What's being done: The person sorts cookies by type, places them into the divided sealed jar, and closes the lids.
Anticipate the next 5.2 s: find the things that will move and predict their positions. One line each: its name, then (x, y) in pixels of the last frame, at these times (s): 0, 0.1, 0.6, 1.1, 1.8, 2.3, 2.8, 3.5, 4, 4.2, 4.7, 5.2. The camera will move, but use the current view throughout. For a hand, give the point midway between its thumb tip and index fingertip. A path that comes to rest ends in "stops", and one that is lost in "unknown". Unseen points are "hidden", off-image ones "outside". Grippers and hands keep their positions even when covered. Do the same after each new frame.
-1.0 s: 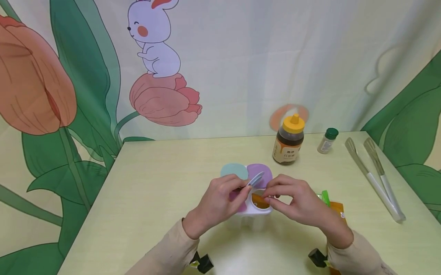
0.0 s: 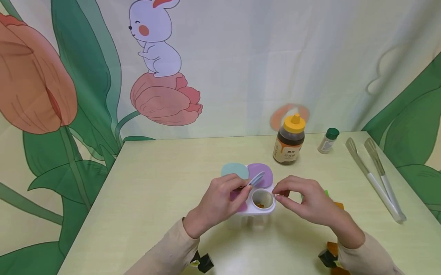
orange cookie packet: (339, 206) (339, 206) (339, 206) (339, 206) (339, 206) (339, 206) (339, 206) (339, 206) (339, 206) (339, 206) (339, 206) (336, 216)
right hand: (271, 192) (273, 192) (286, 192) (297, 193) (315, 194) (330, 197) (337, 197) (337, 199) (333, 201) (332, 202) (329, 204) (327, 204)

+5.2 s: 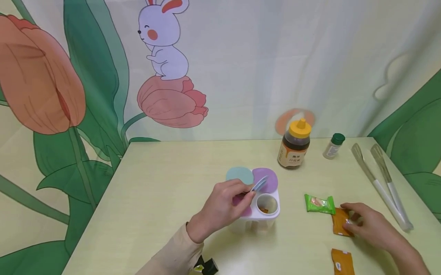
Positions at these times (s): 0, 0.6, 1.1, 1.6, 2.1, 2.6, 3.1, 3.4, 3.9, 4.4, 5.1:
orange cookie packet: (342, 222) (344, 222) (345, 220) (334, 208) (318, 200) (306, 192) (295, 191) (290, 192) (281, 194) (275, 194) (272, 197)
right hand: (332, 210) (334, 210) (337, 208) (330, 199) (316, 192) (304, 186) (294, 185) (288, 185) (281, 187) (274, 186) (271, 189)

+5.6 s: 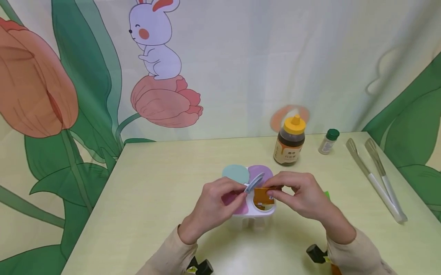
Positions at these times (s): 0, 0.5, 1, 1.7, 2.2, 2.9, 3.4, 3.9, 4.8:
orange cookie packet: (264, 196) (263, 198) (261, 202) (261, 206) (261, 207) (261, 207) (261, 207) (261, 207) hidden
right hand: (262, 187) (262, 190) (262, 197) (260, 200) (265, 194) (280, 193) (288, 198) (296, 205) (314, 220)

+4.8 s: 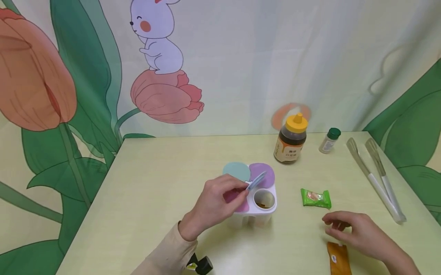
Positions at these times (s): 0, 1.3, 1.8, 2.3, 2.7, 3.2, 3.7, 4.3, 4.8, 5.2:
orange cookie packet: (338, 258) (337, 255) (336, 254) (335, 245) (331, 243) (327, 235) (321, 229) (314, 218) (300, 210) (297, 205)
right hand: (314, 219) (320, 242) (317, 241) (316, 231) (315, 229) (315, 222) (310, 216) (306, 208) (299, 202) (295, 197)

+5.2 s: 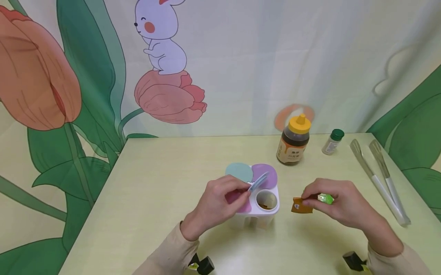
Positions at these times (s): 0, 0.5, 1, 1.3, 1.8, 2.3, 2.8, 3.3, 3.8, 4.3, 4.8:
orange cookie packet: (302, 205) (298, 200) (291, 200) (287, 197) (275, 195) (270, 195) (267, 196) (266, 199) (266, 201) (263, 202) (265, 206)
right hand: (297, 198) (295, 193) (288, 191) (286, 189) (275, 188) (268, 187) (265, 188) (264, 190) (265, 193) (263, 200) (267, 199)

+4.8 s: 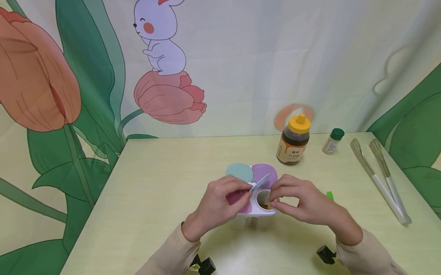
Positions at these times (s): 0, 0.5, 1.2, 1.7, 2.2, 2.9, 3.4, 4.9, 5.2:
light blue jar lid: (260, 183) (263, 186) (266, 195) (267, 198) stops
left hand: (249, 188) (253, 190) (256, 199) (259, 200) (259, 202) (261, 204) (263, 205) (238, 185) (225, 170)

